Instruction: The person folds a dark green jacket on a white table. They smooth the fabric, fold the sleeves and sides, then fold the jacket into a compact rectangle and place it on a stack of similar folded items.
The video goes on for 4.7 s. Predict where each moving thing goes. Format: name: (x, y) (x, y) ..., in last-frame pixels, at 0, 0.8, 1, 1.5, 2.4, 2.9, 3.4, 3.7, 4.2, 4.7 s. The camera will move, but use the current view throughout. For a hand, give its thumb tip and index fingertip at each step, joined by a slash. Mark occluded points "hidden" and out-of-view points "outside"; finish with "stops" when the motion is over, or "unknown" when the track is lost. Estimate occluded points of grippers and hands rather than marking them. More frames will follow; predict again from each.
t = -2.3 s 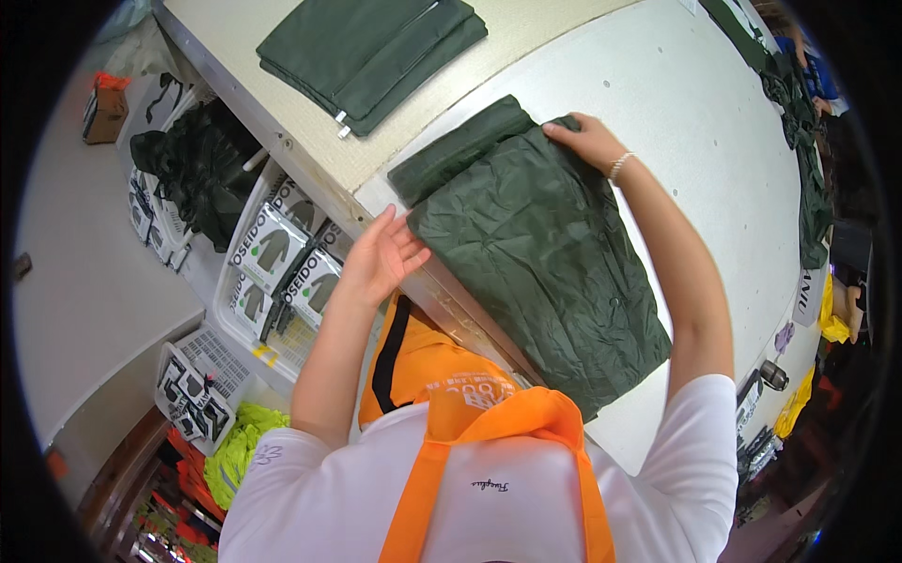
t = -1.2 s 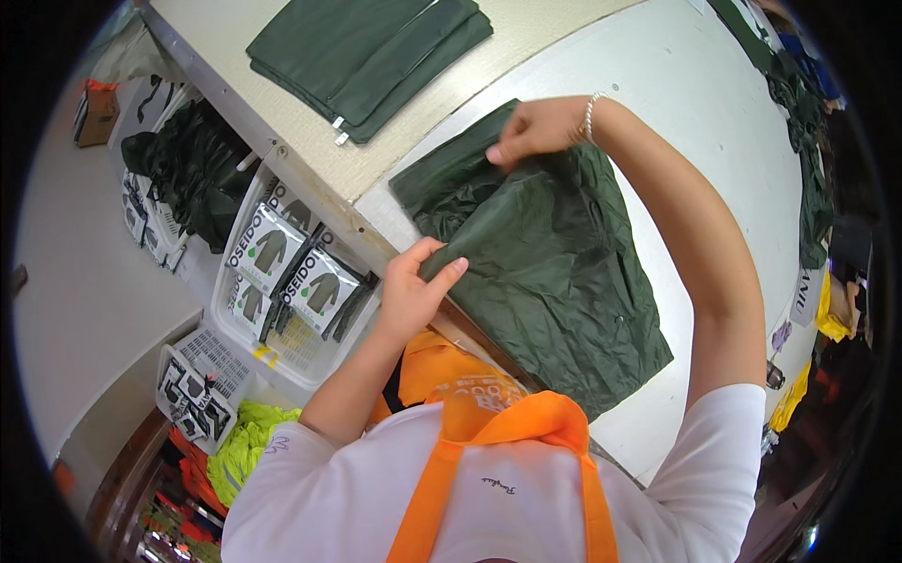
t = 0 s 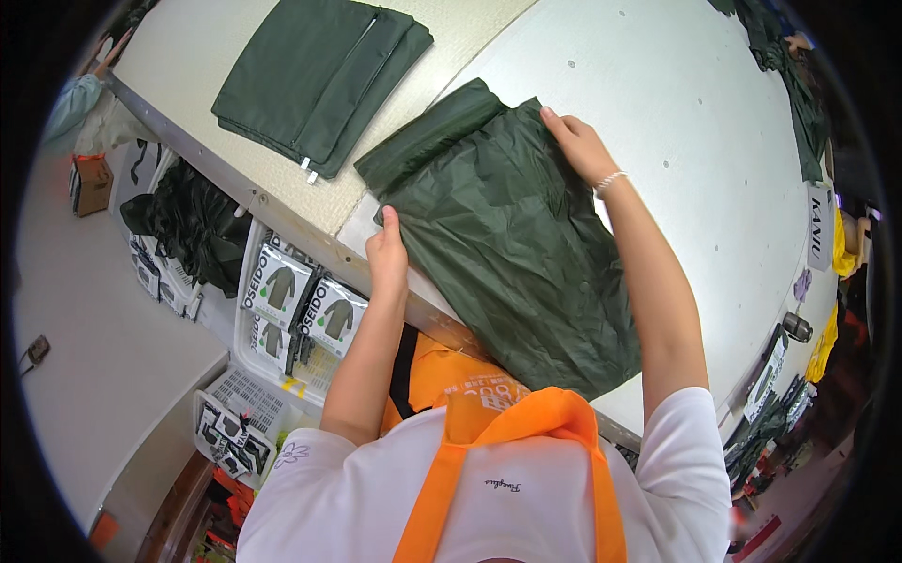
dark green jacket: (505, 239) (523, 273) (523, 280) (523, 276) (525, 279) (530, 282) (541, 287) (543, 277) (548, 281) (551, 315)
left hand: (388, 206)/(405, 239) (484, 224)/(461, 195) (486, 230)/(466, 213) (473, 222)/(446, 218) (494, 265)/(498, 216) (512, 256)/(517, 210) (506, 242)/(510, 198) (531, 250)/(555, 216) (584, 303)/(591, 263) (539, 300)/(581, 294)
right hand: (544, 112)/(549, 131) (543, 159)/(542, 130) (459, 205)/(472, 198) (488, 162)/(503, 160) (505, 150)/(512, 121) (523, 152)/(542, 143) (599, 210)/(614, 182) (640, 352)/(626, 341) (635, 368)/(654, 351) (586, 257)/(603, 235)

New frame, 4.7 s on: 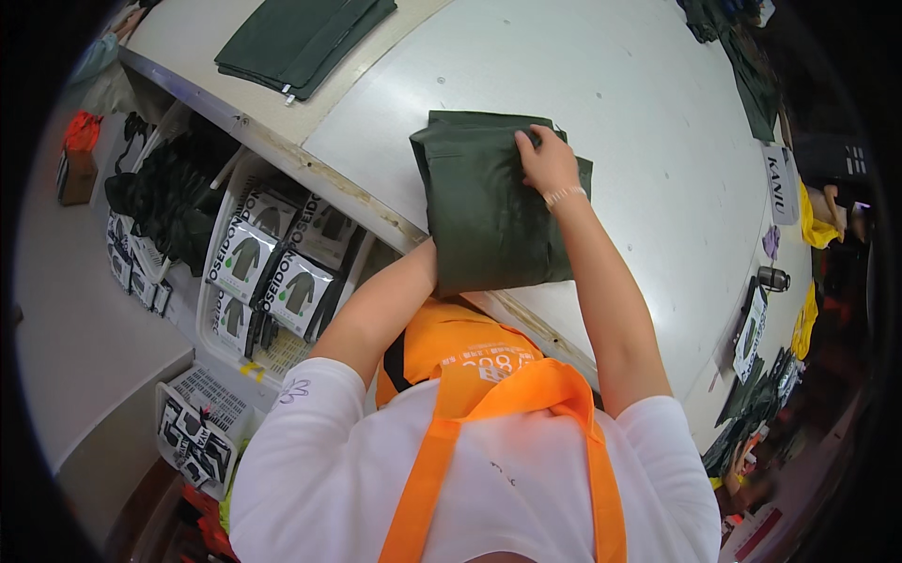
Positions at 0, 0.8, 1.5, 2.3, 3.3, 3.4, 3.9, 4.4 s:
dark green jacket: (496, 200) (509, 203) (496, 194) (571, 193) (531, 221) (525, 225) (502, 240) (480, 99)
left hand: (478, 167)/(520, 168) (419, 190)/(458, 195) (430, 126)/(427, 137) (454, 251)/(476, 239) (483, 216)/(441, 172) (489, 240)/(449, 209) (461, 292)/(418, 244) (483, 185)/(483, 164)
right hand: (521, 140)/(537, 131) (562, 211)/(568, 208) (546, 155)/(550, 152) (629, 274)/(638, 264) (565, 245)/(612, 232) (553, 252)/(605, 241) (525, 277)/(591, 256) (441, 149)/(479, 130)

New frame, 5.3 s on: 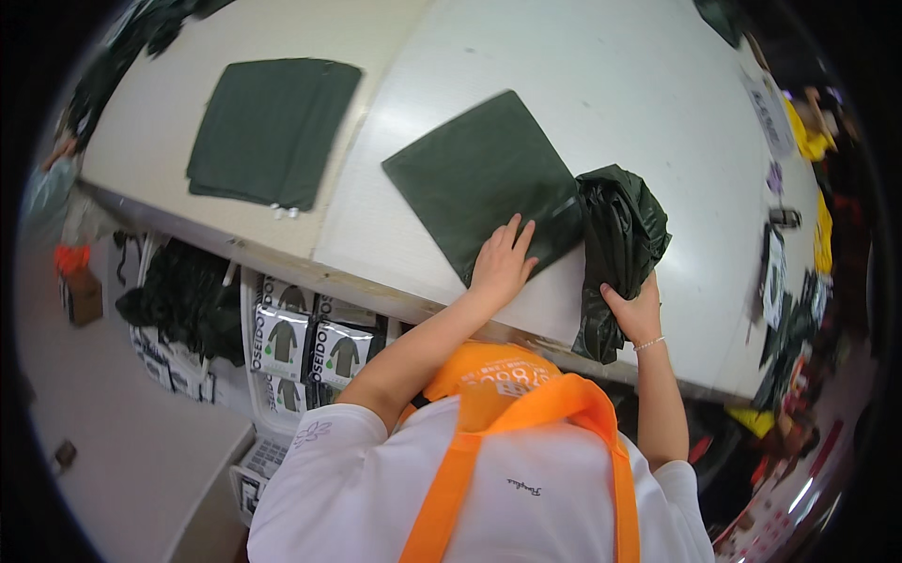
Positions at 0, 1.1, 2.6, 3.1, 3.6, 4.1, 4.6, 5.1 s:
dark green jacket: (620, 246) (563, 340) (582, 267) (579, 325) (523, 285) (589, 294) (532, 243) (538, 238)
dark green zip pouch with printed label: (482, 183) (547, 214) (623, 205) (617, 233) (618, 233) (654, 228) (575, 184) (576, 167)
left hand: (532, 260)/(531, 226) (543, 260)/(543, 251) (535, 225)/(530, 227) (597, 305)/(574, 295) (615, 326)/(616, 321) (537, 267)/(575, 225) (529, 277)/(527, 254) (539, 273)/(535, 251)
right hand: (607, 286)/(623, 262) (573, 408)/(581, 370) (584, 303)/(593, 279) (588, 299)/(600, 289) (578, 278)/(583, 270) (622, 257)/(627, 243) (568, 223)/(582, 220) (574, 196)/(572, 190)

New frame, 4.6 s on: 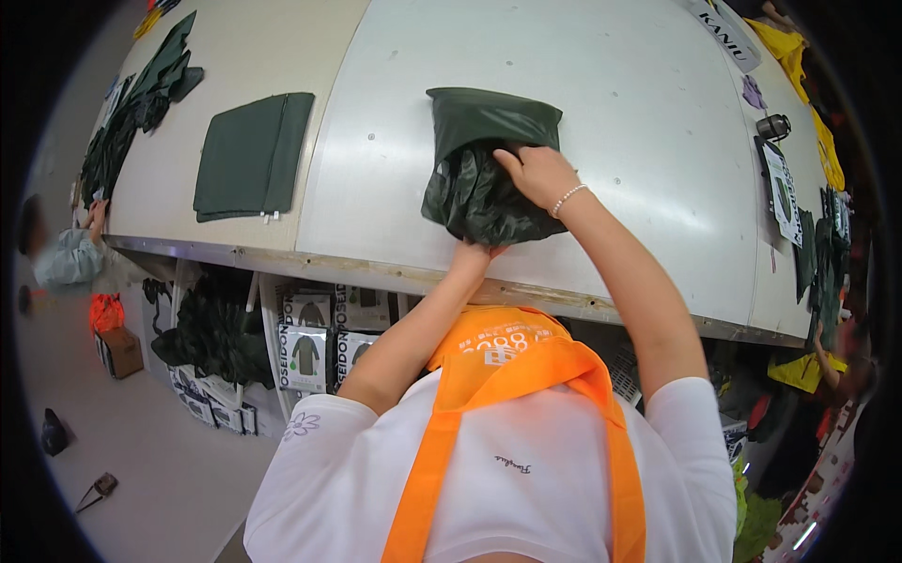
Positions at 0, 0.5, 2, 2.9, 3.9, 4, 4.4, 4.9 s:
dark green jacket: (482, 194) (491, 191) (478, 203) (593, 190) (608, 186) (618, 178) (649, 191) (631, 224)
dark green zip pouch with printed label: (496, 124) (497, 112) (515, 128) (541, 140) (565, 136) (579, 136) (595, 156) (588, 166)
left hand: (494, 230)/(489, 211) (507, 227)/(501, 209) (493, 197)/(503, 196) (540, 202)/(581, 180) (574, 186)/(605, 162) (584, 180)/(614, 148) (608, 198)/(634, 177) (585, 219)/(621, 222)
right hand: (499, 159)/(523, 159) (505, 138)/(502, 134) (471, 176)/(496, 174) (559, 224)/(540, 219) (577, 216)/(574, 217) (587, 215)/(583, 216) (623, 235)/(630, 234) (597, 256)/(608, 253)

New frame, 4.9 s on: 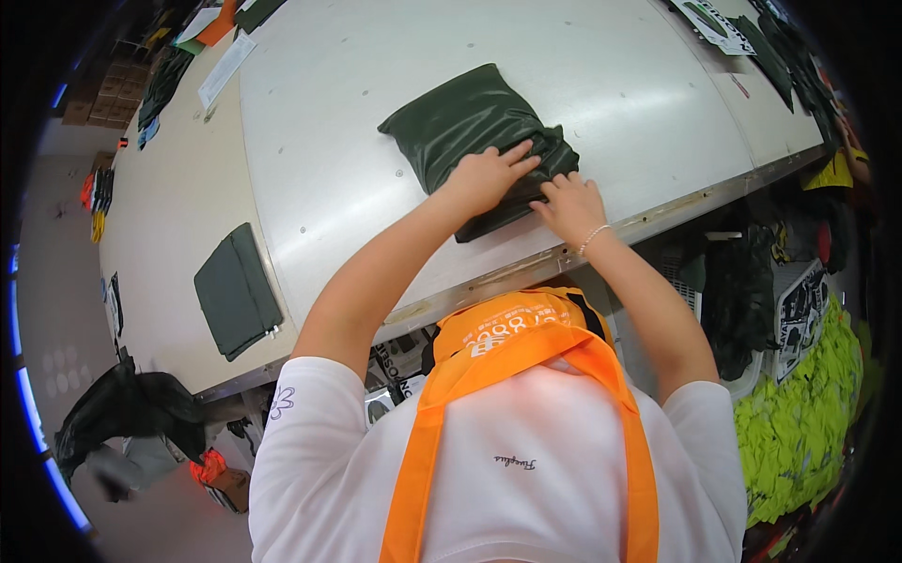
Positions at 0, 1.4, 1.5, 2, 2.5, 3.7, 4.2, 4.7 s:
dark green jacket: (550, 155) (541, 155) (547, 164) (562, 159) hidden (517, 136) hidden hidden
dark green zip pouch with printed label: (472, 134) (477, 166) (475, 167) (493, 181) (488, 227) (487, 206) (491, 209) (498, 211)
left hand: (501, 182)/(537, 160) (534, 191)/(545, 169) (536, 207)/(544, 187) (547, 240)/(570, 209) (523, 181)/(522, 153) (505, 154)/(501, 130) (504, 163)/(498, 133) (494, 127)/(491, 132)
right hand: (537, 206)/(548, 196) (516, 261)/(518, 258) (517, 269)/(520, 268) (563, 243)/(565, 239) (560, 188)/(551, 158) (527, 129)/(528, 127) (511, 131)/(510, 128) (505, 122)/(509, 122)

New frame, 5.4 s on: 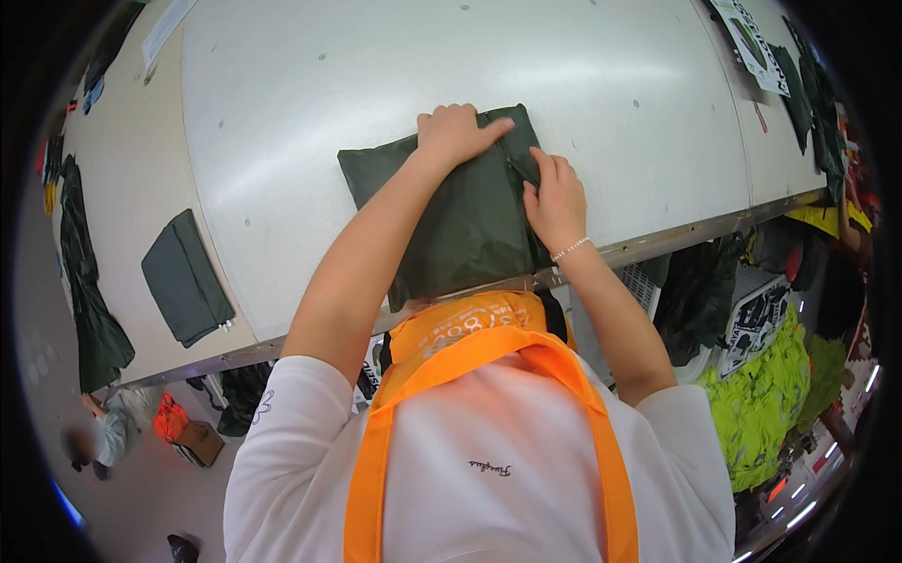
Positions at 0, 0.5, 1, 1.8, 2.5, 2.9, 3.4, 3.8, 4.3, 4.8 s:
dark green zip pouch with printed label: (454, 204) (453, 205) (464, 203) (499, 223) (390, 380) (373, 399) hidden hidden hidden hidden
crumpled dark green jacket: hidden hidden hidden hidden hidden hidden (698, 334) (718, 322) (729, 287) (787, 342)
left hand: (501, 128)/(470, 128) (507, 129)/(468, 124) (503, 126)/(466, 123) (546, 276)/(516, 222) (404, 437)/(381, 446) (434, 421)/(423, 415) (519, 323)/(509, 304) (715, 212)/(735, 194) (718, 207)/(742, 198) (731, 270)/(753, 244)
right hand: (529, 183)/(535, 154) (523, 188)/(525, 181) (514, 155)/(511, 154) (604, 228)/(575, 226) (407, 371)/(396, 332) (457, 378)/(455, 359) (606, 353)/(603, 355) (663, 321)/(661, 321) (713, 266)/(715, 265) (763, 359)/(766, 347)

